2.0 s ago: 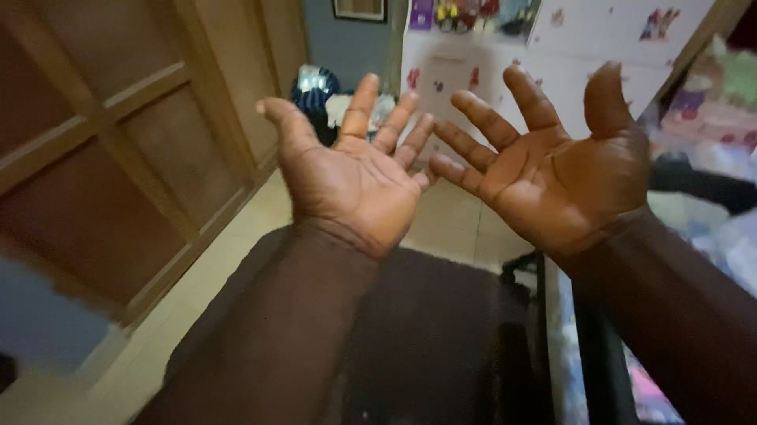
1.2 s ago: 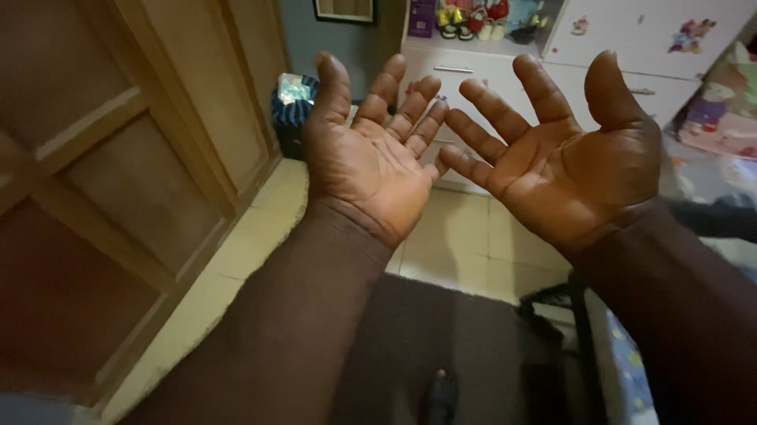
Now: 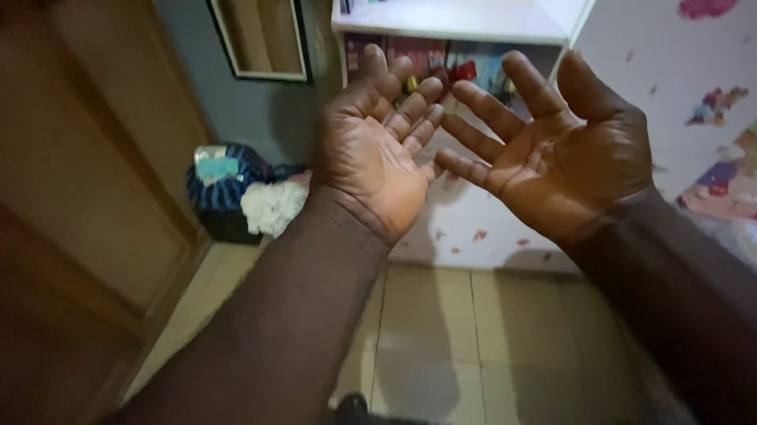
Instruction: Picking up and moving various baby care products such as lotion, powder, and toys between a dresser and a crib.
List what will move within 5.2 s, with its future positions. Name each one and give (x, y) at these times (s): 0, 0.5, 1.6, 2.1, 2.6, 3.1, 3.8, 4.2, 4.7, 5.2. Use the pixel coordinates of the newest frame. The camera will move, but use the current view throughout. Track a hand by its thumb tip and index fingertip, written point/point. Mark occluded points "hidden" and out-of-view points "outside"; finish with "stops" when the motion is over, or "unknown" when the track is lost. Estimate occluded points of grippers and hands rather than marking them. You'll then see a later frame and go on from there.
left hand: (367, 54)/(403, 54) outside outside outside outside outside outside outside outside (417, 7)/(418, 1)
right hand: (570, 59)/(503, 56) outside outside outside outside outside outside outside outside outside

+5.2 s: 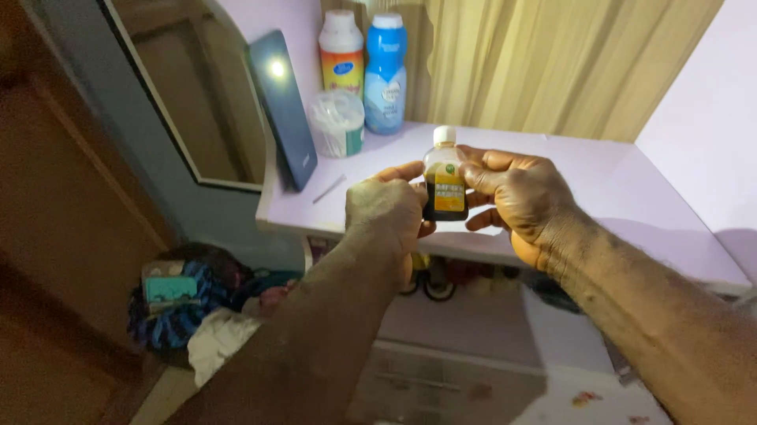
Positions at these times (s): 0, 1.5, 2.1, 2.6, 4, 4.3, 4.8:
left hand: (419, 189)/(424, 169) outside unknown
right hand: (464, 165)/(451, 161) outside unknown

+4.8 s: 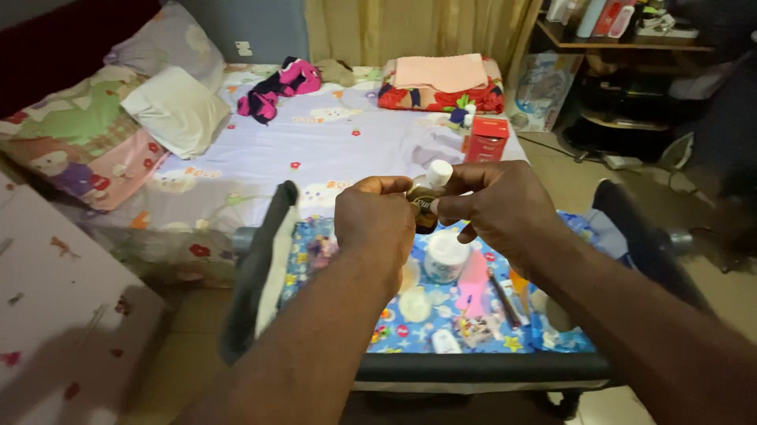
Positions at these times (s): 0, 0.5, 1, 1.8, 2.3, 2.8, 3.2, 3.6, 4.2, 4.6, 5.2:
small dark-liquid bottle with white cap: (428, 198) (459, 206) (471, 208) (532, 185) (543, 177) (541, 172) (533, 162) (530, 154) (497, 145) (462, 145) (432, 164)
left hand: (411, 208)/(411, 186) (460, 188)/(455, 184) (462, 206)/(463, 180) (590, 172)/(577, 160) (604, 158)/(592, 148) (580, 115)/(593, 135) (608, 105)/(600, 123) (618, 99)/(596, 118) (562, 85)/(548, 106) (508, 85)/(501, 102) (450, 113)/(451, 125)
right hand: (438, 206)/(437, 209) (470, 208)/(464, 206) (481, 208)/(479, 204) (614, 177)/(608, 175) (631, 157)/(628, 165) (626, 148)/(611, 139) (629, 135)/(616, 129) (630, 121)/(612, 113) (577, 106)/(561, 100) (525, 99)/(511, 97) (470, 116)/(460, 119)

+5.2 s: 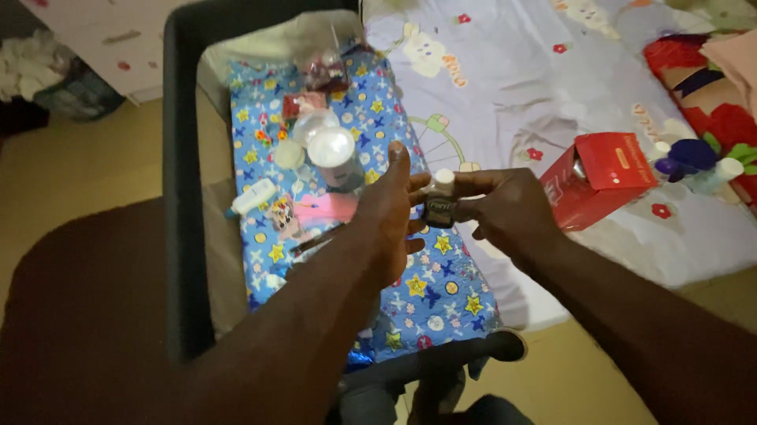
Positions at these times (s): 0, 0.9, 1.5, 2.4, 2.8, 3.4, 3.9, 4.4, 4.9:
small dark-liquid bottle with white cap: (441, 202) (413, 229) (399, 242) (399, 242) (399, 242) (399, 242) hidden hidden hidden
left hand: (393, 148)/(429, 179) (371, 183)/(392, 206) (355, 190)/(373, 206) (234, 180)/(354, 171) outside/(260, 107) unknown
right hand: (450, 204)/(444, 187) (413, 222)/(407, 212) (404, 226)/(400, 208) (514, 162)/(457, 169) (741, 95)/(493, 110) unknown

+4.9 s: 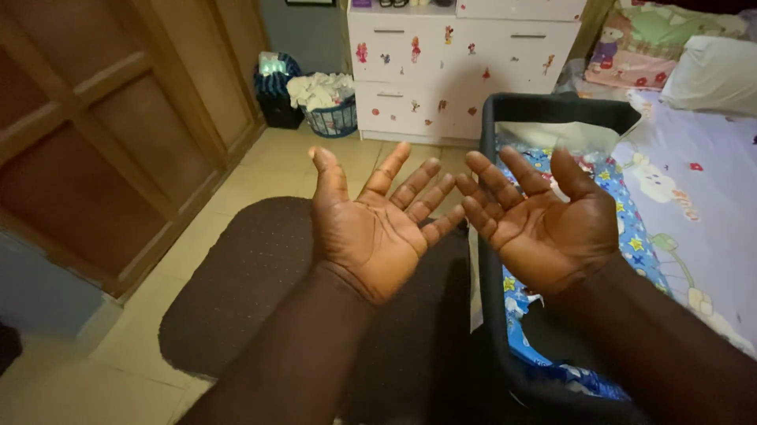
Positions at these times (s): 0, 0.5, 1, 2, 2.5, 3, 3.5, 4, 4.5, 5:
left hand: (310, 151)/(412, 145) (241, 76)/(338, 74) (184, 47)/(273, 48) outside outside outside outside outside outside outside
right hand: (562, 147)/(501, 151) (454, 67)/(421, 81) (356, 41)/(345, 56) outside/(375, 6) outside outside outside outside outside outside

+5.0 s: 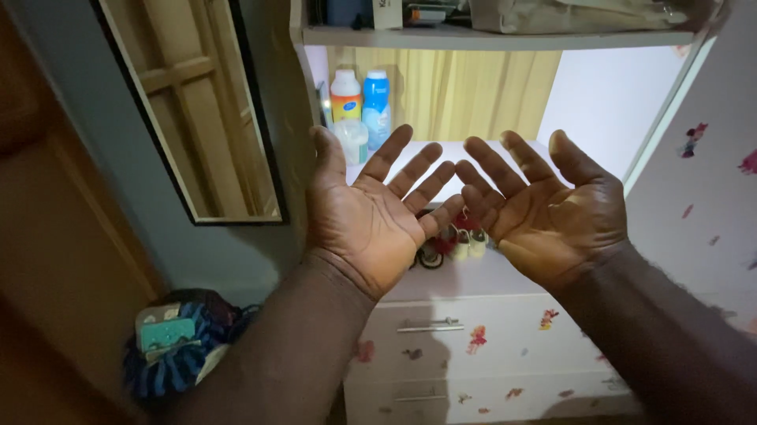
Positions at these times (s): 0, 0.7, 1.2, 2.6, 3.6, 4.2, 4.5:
blue baby powder bottle: (376, 111) (376, 111) (376, 111) (376, 111) (377, 97) (399, 106) (404, 109)
left hand: (312, 129)/(412, 130) (348, 99)/(405, 101) (365, 90)/(403, 101) (396, 101)/(369, 105) (376, 68)/(384, 98) (379, 74)/(380, 105) (384, 78)/(389, 108)
right hand: (555, 131)/(505, 138) (504, 87)/(465, 101) (488, 83)/(454, 97) (426, 75)/(411, 102) (412, 75)/(390, 98) (411, 93)/(406, 107) (400, 105)/(408, 108)

